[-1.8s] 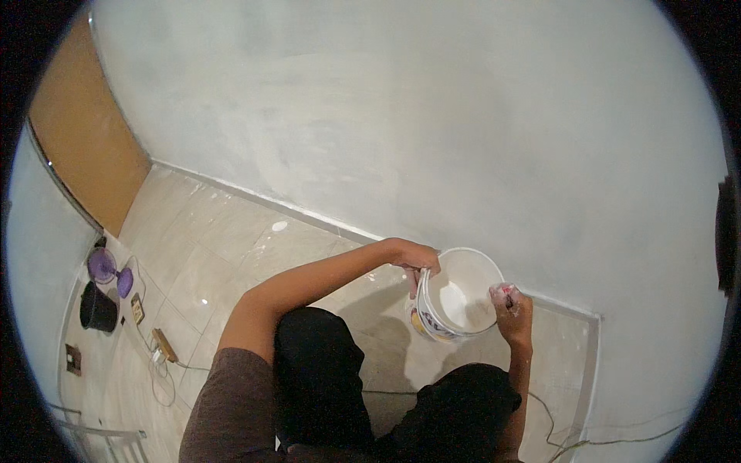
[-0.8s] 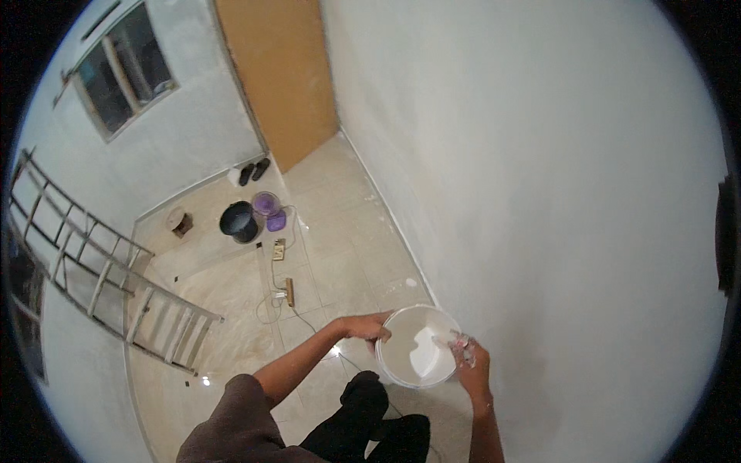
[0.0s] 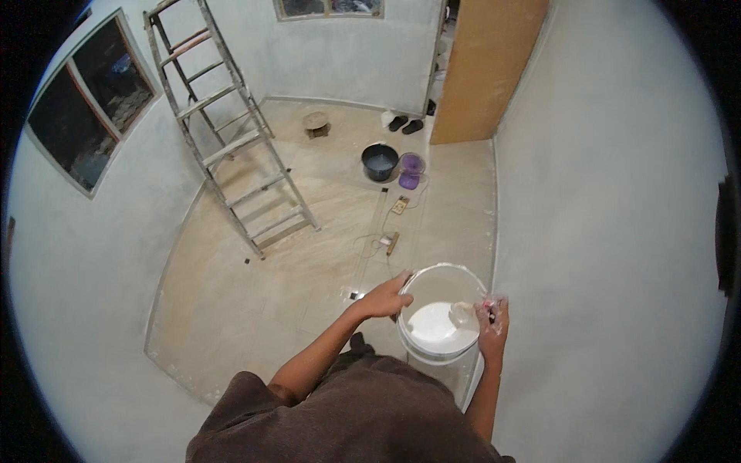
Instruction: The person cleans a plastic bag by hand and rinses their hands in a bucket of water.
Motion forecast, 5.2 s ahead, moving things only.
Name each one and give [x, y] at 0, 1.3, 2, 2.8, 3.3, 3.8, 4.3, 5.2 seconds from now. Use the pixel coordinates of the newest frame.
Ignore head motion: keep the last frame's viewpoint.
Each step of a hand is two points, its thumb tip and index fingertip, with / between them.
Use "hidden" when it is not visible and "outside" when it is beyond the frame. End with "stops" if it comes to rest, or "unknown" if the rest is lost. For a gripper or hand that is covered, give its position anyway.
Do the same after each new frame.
white paint bucket: [443, 311] [340, 136] [305, 92] [312, 62] [318, 72] [329, 98] [345, 113] [350, 127]
paintbrush with red-tipped handle: [477, 313] [367, 127] [326, 91] [329, 62] [331, 75] [341, 105] [354, 122] [358, 132]
left hand: [410, 297]/[415, 276] [320, 157]/[314, 152] [290, 112]/[288, 109] [300, 81]/[300, 78] [305, 85]/[309, 82] [317, 104]/[321, 102] [335, 117]/[338, 115] [344, 130]/[349, 124]
right hand: [479, 308]/[491, 300] [360, 124]/[360, 120] [321, 85]/[323, 83] [323, 57]/[326, 57] [328, 72]/[332, 71] [338, 100]/[342, 100] [353, 118]/[356, 118] [358, 129]/[361, 128]

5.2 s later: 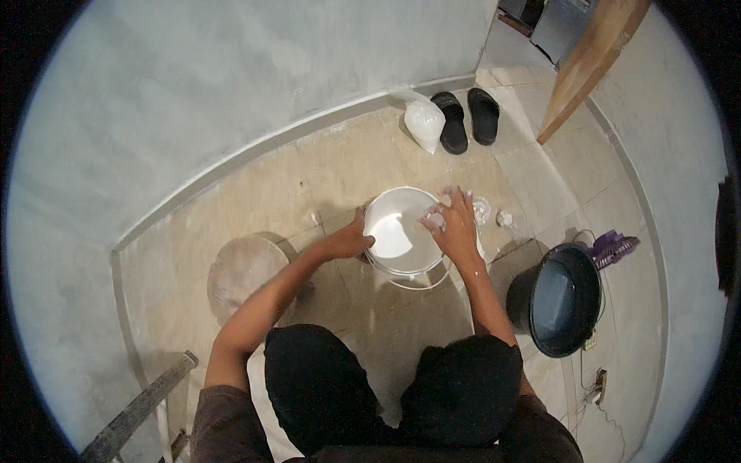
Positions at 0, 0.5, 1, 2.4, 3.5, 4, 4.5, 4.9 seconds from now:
white paint bucket: [404, 233] [399, 245] [400, 251] stops
paintbrush with red-tipped handle: [427, 227] [412, 244] stops
clear plastic bag with white paint residue: [478, 212] [478, 212] [469, 223] [493, 235] [423, 216] [410, 226] [408, 230] [396, 230]
left hand: [367, 239]/[358, 205] [365, 250]/[355, 217] [415, 222]/[418, 186] [433, 194]/[437, 167] [374, 229]/[393, 193] [378, 245]/[395, 218] [387, 238]/[391, 227] [387, 236]/[391, 225]
right hand: [428, 222]/[436, 212] [425, 228]/[431, 222] [455, 246]/[481, 239] [508, 225]/[498, 219] [396, 227]/[402, 213] [412, 245]/[406, 235] [416, 242]/[415, 238] [430, 249]/[426, 234]

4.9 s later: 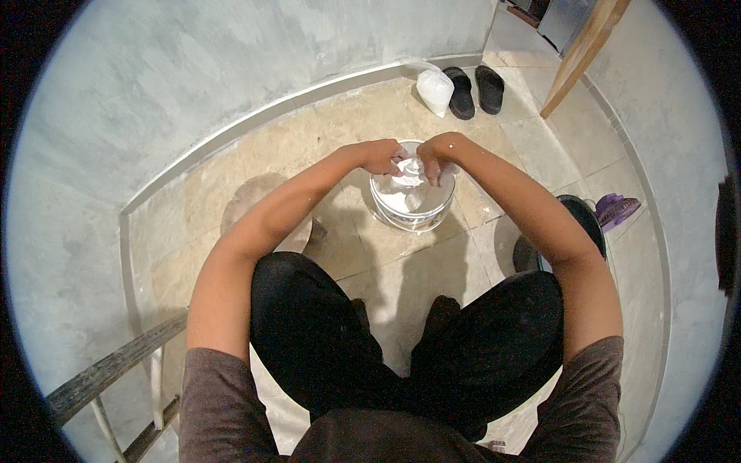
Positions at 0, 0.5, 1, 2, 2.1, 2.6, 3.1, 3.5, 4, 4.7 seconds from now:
clear plastic bag with white paint residue: [409, 172] [408, 166] [408, 165] [409, 161] [410, 162] [413, 157] [411, 159] [412, 159] [410, 155] [413, 149]
left hand: [400, 177]/[404, 168] [400, 173]/[402, 167] [400, 170]/[400, 165] [394, 167]/[402, 161] [394, 169]/[402, 163] [422, 177]/[420, 159] [415, 172]/[406, 166] [420, 180]/[404, 167] [413, 170]/[402, 163] [417, 162]/[417, 155]
right hand: [440, 188]/[437, 178] [439, 169]/[431, 161] [435, 159]/[427, 153] [434, 152]/[438, 145] [433, 149]/[438, 145] [431, 156]/[438, 148] [428, 161]/[429, 152] [431, 161]/[435, 154] [424, 163]/[432, 155] [427, 152]/[436, 146]

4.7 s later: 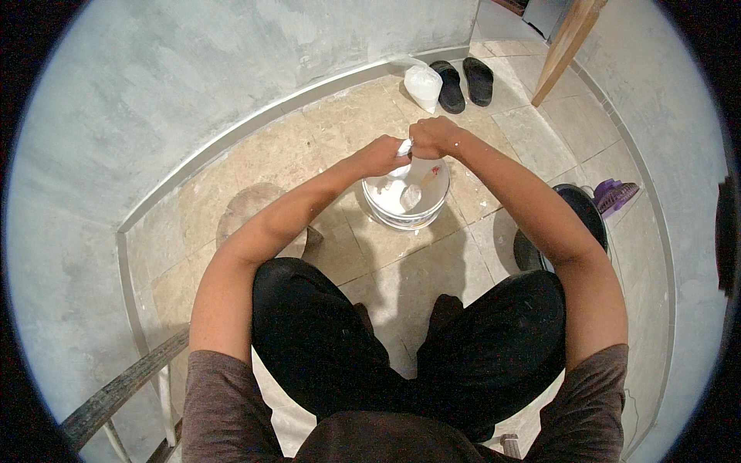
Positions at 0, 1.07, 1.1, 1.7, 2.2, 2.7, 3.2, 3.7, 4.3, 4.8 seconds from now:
left hand: [408, 160]/[408, 153] [410, 152]/[409, 144] [410, 151]/[409, 144] [411, 146]/[409, 140] [412, 144]/[407, 140] [408, 155]/[402, 149] [404, 157]/[404, 146] [397, 159]/[393, 153] [399, 159]/[396, 151] [397, 166]/[385, 157]
right hand: [418, 150]/[427, 144] [416, 138]/[426, 132] [417, 137]/[426, 131] [413, 138]/[424, 127] [415, 139]/[425, 127] [416, 148]/[425, 137] [401, 134]/[420, 135] [413, 143]/[424, 143] [430, 142]/[421, 134] [434, 144]/[430, 139]

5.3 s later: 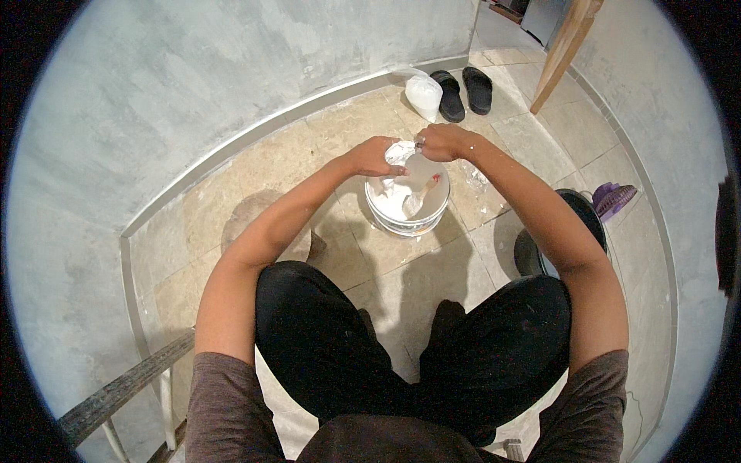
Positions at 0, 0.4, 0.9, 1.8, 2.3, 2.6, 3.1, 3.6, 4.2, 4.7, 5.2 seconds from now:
left hand: [404, 171]/[404, 155] [400, 166]/[401, 156] [400, 170]/[394, 165] [398, 166]/[388, 169] [404, 164]/[395, 164] [405, 152]/[405, 157] [404, 158]/[398, 164] [401, 165]/[398, 165] [400, 168]/[399, 168] [414, 166]/[402, 168] [401, 168]/[391, 169]
right hand: [425, 151]/[427, 149] [422, 157]/[423, 153] [427, 157]/[425, 148] [422, 159]/[426, 152] [410, 156]/[422, 159] [421, 161]/[425, 157] [425, 164]/[422, 160] [425, 164]/[420, 160] [417, 162]/[419, 159] [428, 159]/[423, 154] [424, 161]/[412, 155]

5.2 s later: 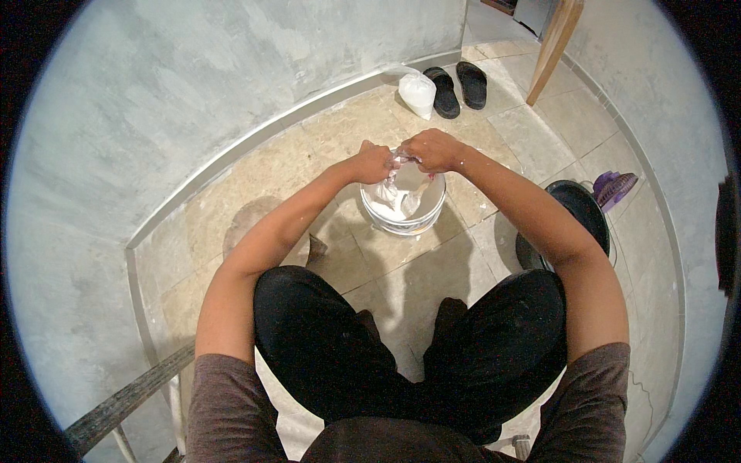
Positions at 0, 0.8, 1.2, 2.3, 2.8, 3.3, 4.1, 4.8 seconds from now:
clear plastic bag with white paint residue: [396, 161] [395, 155] [394, 159] [396, 163] [401, 162] [404, 160] [408, 155] [415, 148]
left hand: [397, 169]/[388, 170] [394, 159]/[387, 166] [402, 157]/[403, 167] [399, 166]/[394, 169] [400, 168]/[399, 165] [397, 169]/[395, 162] [396, 166]/[395, 169] [396, 165]/[401, 172]
right hand: [419, 160]/[408, 155] [416, 157]/[408, 144] [420, 158]/[405, 149] [421, 158]/[409, 153] [425, 158]/[411, 151] [430, 154]/[417, 150] [440, 143]/[429, 139] [453, 135]/[439, 129]

